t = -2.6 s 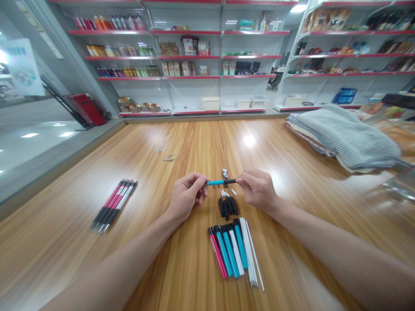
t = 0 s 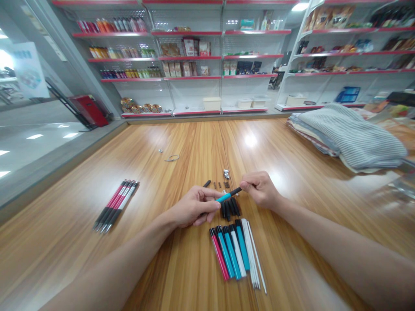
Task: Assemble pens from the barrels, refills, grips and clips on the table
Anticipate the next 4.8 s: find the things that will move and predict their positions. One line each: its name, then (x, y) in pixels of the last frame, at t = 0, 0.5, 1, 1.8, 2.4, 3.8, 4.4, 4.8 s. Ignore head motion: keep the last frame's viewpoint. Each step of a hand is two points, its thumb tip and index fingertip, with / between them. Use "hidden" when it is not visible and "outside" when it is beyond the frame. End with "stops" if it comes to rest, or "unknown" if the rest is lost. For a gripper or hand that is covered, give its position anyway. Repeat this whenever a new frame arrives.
blue pen with black grip: (226, 197) (225, 183) (225, 186) (235, 185) (230, 181) (94, 203) (105, 205) hidden
left hand: (222, 205)/(230, 198) (208, 181)/(214, 200) (214, 187)/(213, 202) (226, 208)/(234, 197) (214, 189)/(219, 183) (115, 181)/(114, 181) (120, 189)/(118, 190) (138, 193)/(125, 190)
right hand: (240, 183)/(254, 193) (245, 178)/(254, 189) (243, 174)/(257, 188) (244, 169)/(239, 178) (246, 171)/(237, 174) (249, 172)/(241, 175) (246, 174)/(239, 177) (246, 175)/(239, 178)

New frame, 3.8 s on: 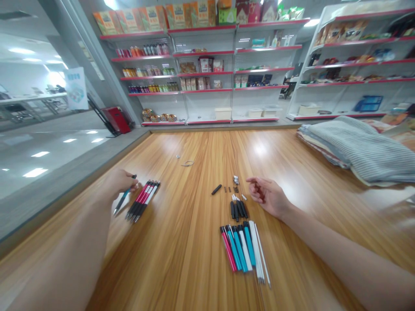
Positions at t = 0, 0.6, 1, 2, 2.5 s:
blue pen with black grip: (123, 199) (131, 201) hidden hidden hidden
left hand: (140, 181)/(139, 181) (143, 188)/(141, 189) (158, 192)/(148, 189) unknown
right hand: (256, 179)/(249, 181) (254, 180)/(247, 183) (253, 181)/(247, 184) (250, 184)/(244, 187) (248, 182)/(242, 187)

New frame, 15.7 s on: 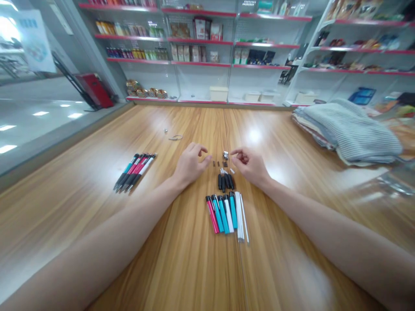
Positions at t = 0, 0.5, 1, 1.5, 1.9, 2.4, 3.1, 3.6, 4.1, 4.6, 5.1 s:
pink pen barrel: (212, 215) (212, 215) (212, 215) (212, 219) (211, 216) (196, 160) (211, 173) stops
small white plastic pen insert: (232, 171) (232, 171) (232, 171) (232, 171) (232, 171) (232, 171) (231, 171) (225, 169) (224, 169) hidden hidden
left hand: (211, 157)/(208, 154) (208, 164)/(205, 162) (204, 203)/(212, 202) (205, 212)/(214, 213) (205, 212)/(210, 212) (199, 163)/(202, 166) (208, 177)/(211, 180) (207, 177)/(211, 180) (207, 176)/(211, 178) (210, 178)/(213, 180) (209, 177)/(214, 176)
right hand: (232, 159)/(230, 156) (232, 164)/(230, 163) (236, 158)/(231, 159) (246, 164)/(235, 157) (239, 159)/(233, 159) (236, 160)/(231, 159) (234, 170)/(235, 172) (232, 167)/(228, 169) (230, 170)/(225, 171) (226, 177)/(221, 177) (246, 195)/(261, 193)

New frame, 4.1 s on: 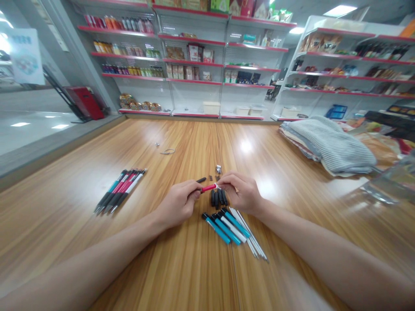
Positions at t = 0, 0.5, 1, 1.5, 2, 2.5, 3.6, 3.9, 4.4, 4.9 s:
pink pen barrel: (205, 189) (205, 191) (204, 189) (205, 190) (205, 189) (197, 186) hidden hidden hidden hidden
white ink refill: hidden hidden (251, 235) (254, 231) (234, 194) (226, 178) (215, 178) (217, 181) (211, 190) (210, 195)
left hand: (200, 192)/(204, 195) (203, 195)/(207, 196) (202, 193)/(207, 192) (203, 195)/(208, 191) (203, 194)/(207, 191) (200, 191)/(208, 183) (199, 188)/(200, 190) (202, 192)/(203, 192) (204, 196)/(205, 195) (206, 200)/(207, 199)
right hand: (223, 185)/(219, 186) (220, 193)/(214, 193) (241, 211)/(255, 208) (246, 217)/(251, 211) (241, 196)/(237, 194) (233, 179)/(231, 180) (232, 175)/(231, 173) (235, 173)/(233, 172) (224, 188)/(220, 184) (219, 196)/(214, 192)

